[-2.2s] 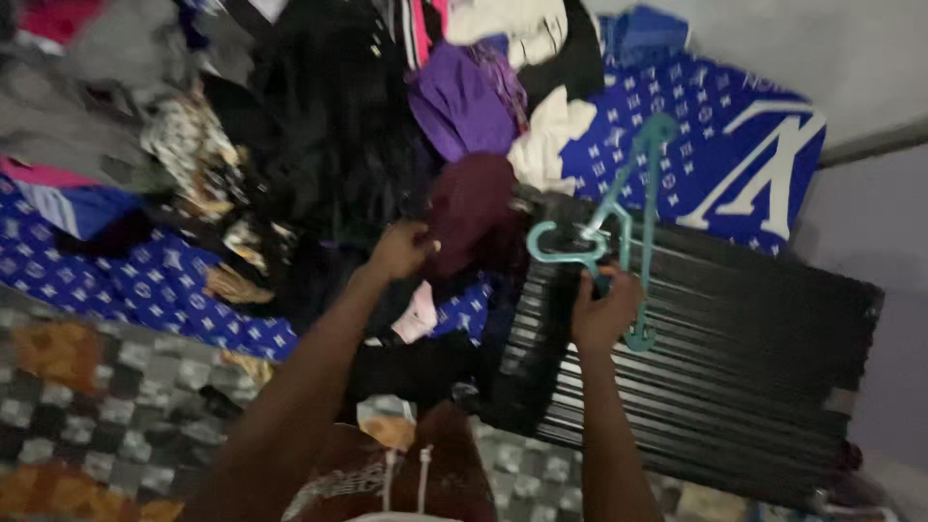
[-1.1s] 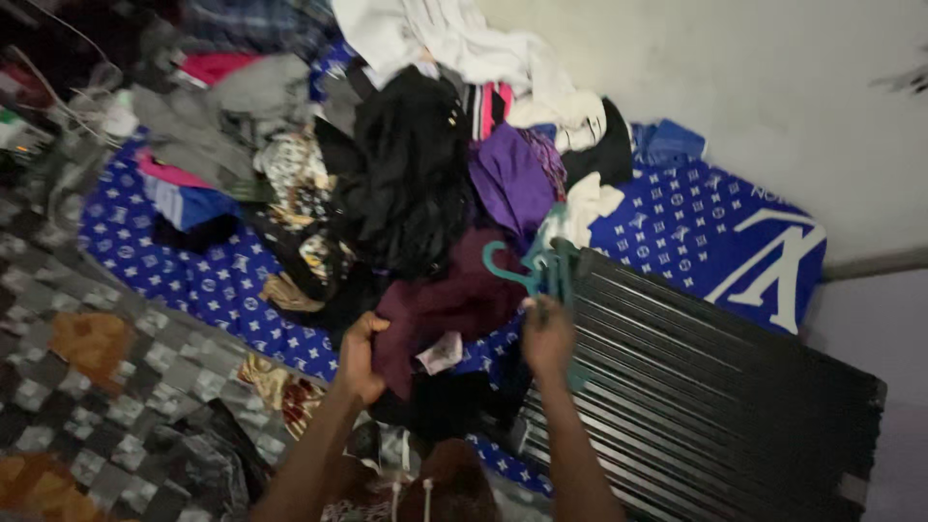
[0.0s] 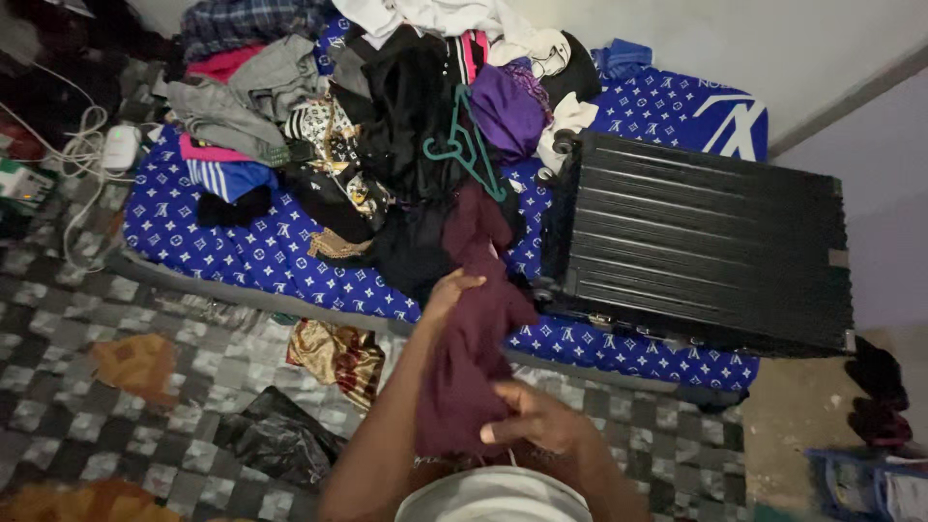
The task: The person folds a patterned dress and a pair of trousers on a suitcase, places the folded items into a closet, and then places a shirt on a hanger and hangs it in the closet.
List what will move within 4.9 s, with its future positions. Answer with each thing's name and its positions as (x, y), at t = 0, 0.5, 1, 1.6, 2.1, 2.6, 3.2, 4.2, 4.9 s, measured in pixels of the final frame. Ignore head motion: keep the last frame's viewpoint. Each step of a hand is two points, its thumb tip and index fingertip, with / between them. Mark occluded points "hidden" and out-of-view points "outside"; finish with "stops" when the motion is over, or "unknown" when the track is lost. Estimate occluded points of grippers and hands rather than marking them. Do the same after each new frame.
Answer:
maroon trousers: (471, 341) (571, 389) (655, 491) outside outside outside outside outside (869, 506)
left hand: (476, 272)/(492, 272) (568, 414)/(579, 368) (599, 482)/(554, 414) (733, 491)/(721, 439) outside outside/(784, 512) outside (923, 400)/(909, 386) (901, 498)/(890, 453)
right hand: (493, 424)/(480, 391) (614, 363)/(567, 349) (726, 497)/(678, 418) outside/(818, 451) outside outside outside outside outside

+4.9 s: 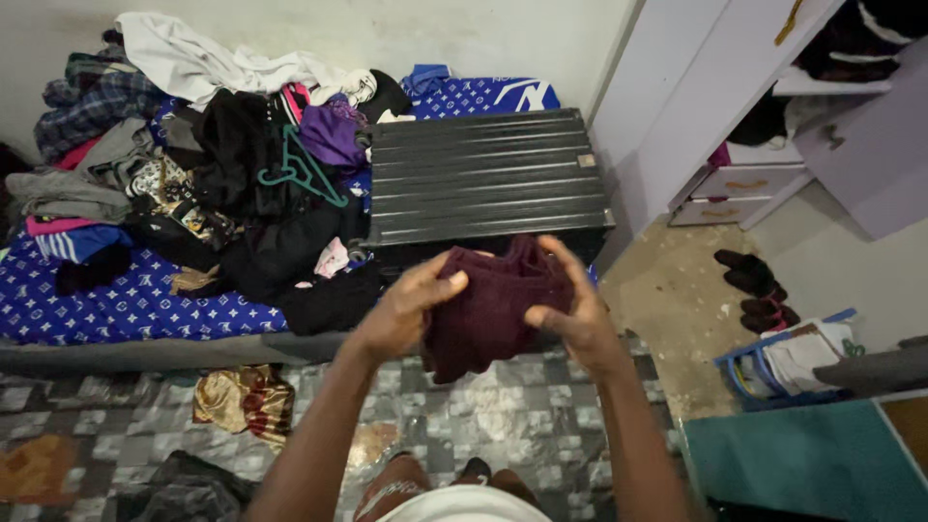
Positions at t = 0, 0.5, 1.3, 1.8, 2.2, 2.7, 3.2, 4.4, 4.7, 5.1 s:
maroon trousers: (490, 307) (402, 326) (402, 278) (460, 261) (488, 248) (472, 166) (461, 187) (466, 205) stops
left hand: (460, 278)/(485, 261) (384, 246)/(407, 234) (376, 263)/(399, 239) (421, 197)/(439, 191) (449, 209)/(449, 212) (420, 103)/(401, 121) (419, 175)/(419, 183) (420, 232)/(423, 234) (414, 211)/(414, 216) (417, 216)/(412, 218)
right hand: (532, 314)/(544, 250) (439, 323)/(450, 256) (446, 250)/(472, 186) (532, 238)/(531, 230) (542, 239)/(539, 233) (530, 126)/(541, 129) (518, 179)/(527, 189) (508, 234)/(500, 235) (497, 238)/(492, 237) (496, 237)/(490, 234)

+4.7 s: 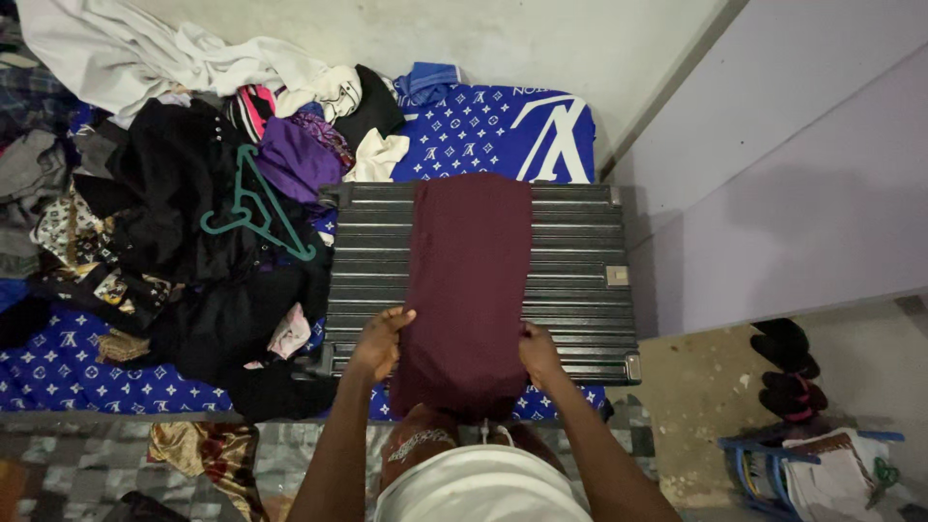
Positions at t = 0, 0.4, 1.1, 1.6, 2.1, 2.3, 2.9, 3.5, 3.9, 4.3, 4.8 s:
maroon trousers: (467, 290) (471, 293) (474, 282) (477, 285) (472, 277) (474, 283) (466, 290) (454, 309) (452, 341) (470, 364) (472, 330)
left hand: (413, 313)/(412, 310) (415, 318)/(409, 314) (425, 319)/(416, 310) (434, 330)/(418, 318) (426, 318)/(417, 319) (420, 314)/(412, 315) (420, 322)/(420, 320) (399, 328)/(403, 331) (382, 329)/(388, 329) (384, 316)/(390, 309) (331, 272)/(351, 239)
right hand: (507, 333)/(501, 326) (507, 332)/(499, 321) (535, 331)/(526, 328) (529, 347)/(537, 338) (536, 336)/(540, 334) (542, 330)/(546, 331) (514, 333)/(515, 339) (514, 337)/(498, 323) (558, 329)/(549, 317) (545, 343)/(532, 333) (598, 265)/(594, 244)

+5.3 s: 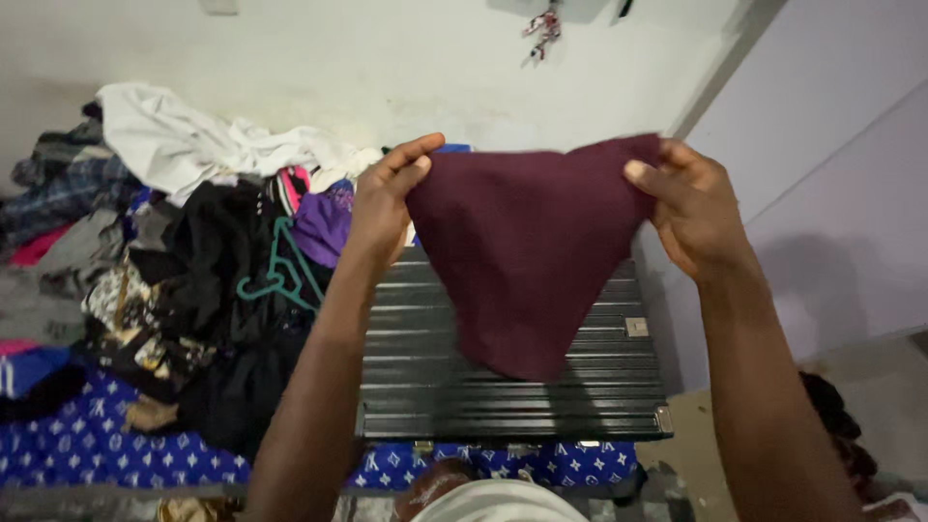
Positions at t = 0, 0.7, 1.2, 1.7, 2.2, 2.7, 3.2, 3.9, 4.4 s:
maroon trousers: (529, 244) (509, 161) (481, 334) (493, 393) (495, 427) (480, 375) (475, 362) (487, 382) (630, 435)
left hand: (428, 167)/(440, 145) (394, 158)/(418, 159) (432, 421)/(436, 411) (451, 516)/(453, 479) outside/(450, 514) (416, 350)/(407, 352) (450, 395)/(418, 365) (454, 384)/(455, 384) (572, 417)/(586, 421)
right hand: (639, 167)/(629, 148) (622, 149)/(604, 175) (554, 414)/(564, 400) (577, 507)/(563, 469) outside/(587, 510) (529, 318)/(538, 302) (534, 386)/(548, 366) (534, 405)/(529, 400) (705, 453)/(682, 424)

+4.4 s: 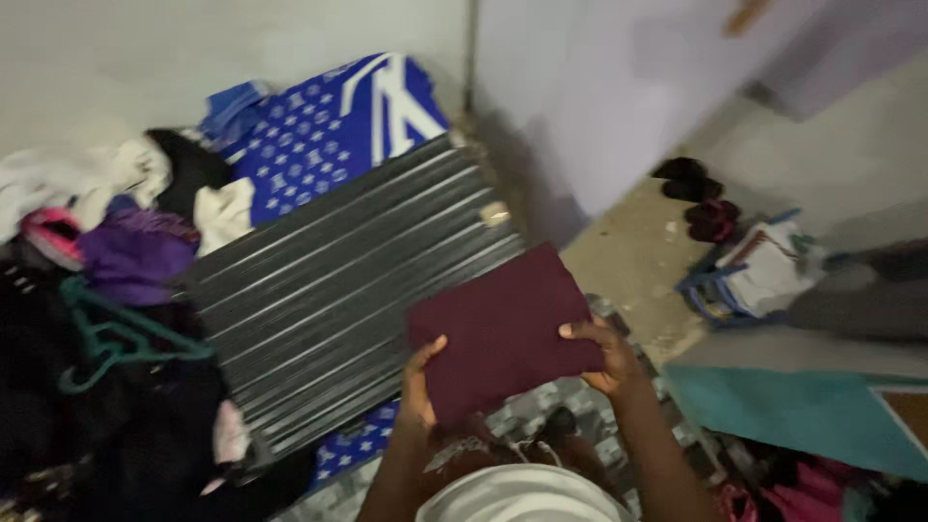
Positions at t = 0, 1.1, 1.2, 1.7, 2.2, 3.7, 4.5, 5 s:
maroon trousers: (502, 334) outside outside outside outside outside outside hidden
left hand: (441, 340)/(466, 330) (844, 179)/(823, 156) (852, 162)/(826, 140) (905, 32)/(862, 23) outside outside outside (824, 321)/(763, 319)
right hand: (569, 327)/(549, 302) outside outside outside outside outside outside (831, 119)/(793, 125)

